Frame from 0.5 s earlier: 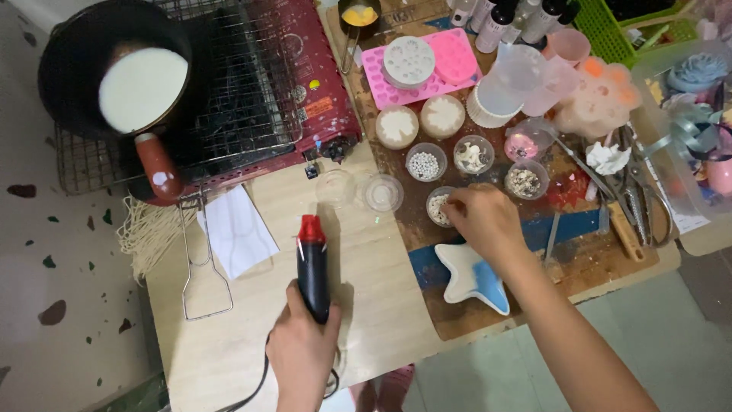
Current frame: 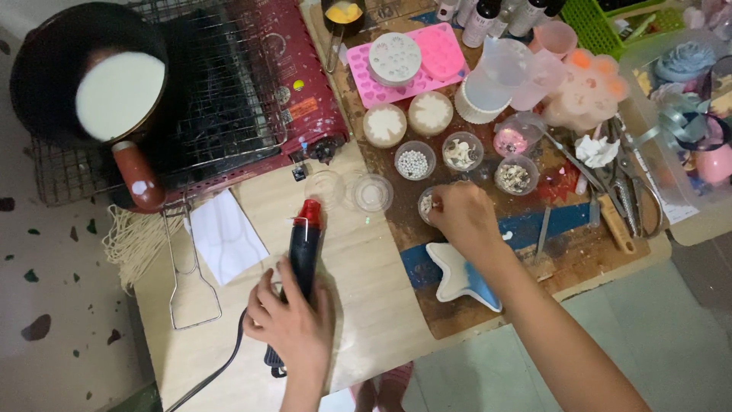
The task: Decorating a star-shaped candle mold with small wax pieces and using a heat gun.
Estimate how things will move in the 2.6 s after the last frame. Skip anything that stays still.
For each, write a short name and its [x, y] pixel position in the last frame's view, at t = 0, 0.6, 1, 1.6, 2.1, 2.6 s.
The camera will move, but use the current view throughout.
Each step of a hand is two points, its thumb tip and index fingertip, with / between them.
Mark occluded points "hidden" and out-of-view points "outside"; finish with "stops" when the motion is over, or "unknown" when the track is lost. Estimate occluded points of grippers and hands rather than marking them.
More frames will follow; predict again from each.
left hand: [319, 285]/[286, 260] [373, 303]/[368, 281] [373, 304]/[367, 280] [373, 303]/[368, 280] [374, 305]/[367, 282] [371, 301]/[357, 271]
right hand: [431, 212]/[434, 196] [469, 267]/[467, 256] [471, 263]/[467, 252] [460, 261]/[464, 255] [460, 262]/[463, 258] [496, 204]/[494, 194]

